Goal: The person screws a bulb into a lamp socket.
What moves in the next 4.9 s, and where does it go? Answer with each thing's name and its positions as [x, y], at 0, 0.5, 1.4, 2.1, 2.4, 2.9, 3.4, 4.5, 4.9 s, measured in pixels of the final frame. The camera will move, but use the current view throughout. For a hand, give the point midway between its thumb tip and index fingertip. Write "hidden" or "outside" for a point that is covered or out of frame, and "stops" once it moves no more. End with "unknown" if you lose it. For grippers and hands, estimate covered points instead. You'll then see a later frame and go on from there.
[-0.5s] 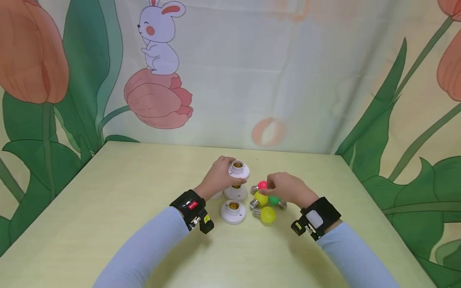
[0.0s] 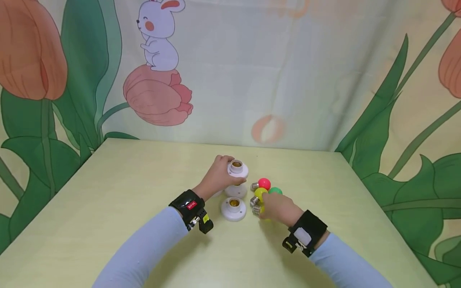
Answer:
yellow light bulb: [262, 212] [257, 149] [245, 159] stops
right hand: [254, 203] [245, 149] [236, 156] stops

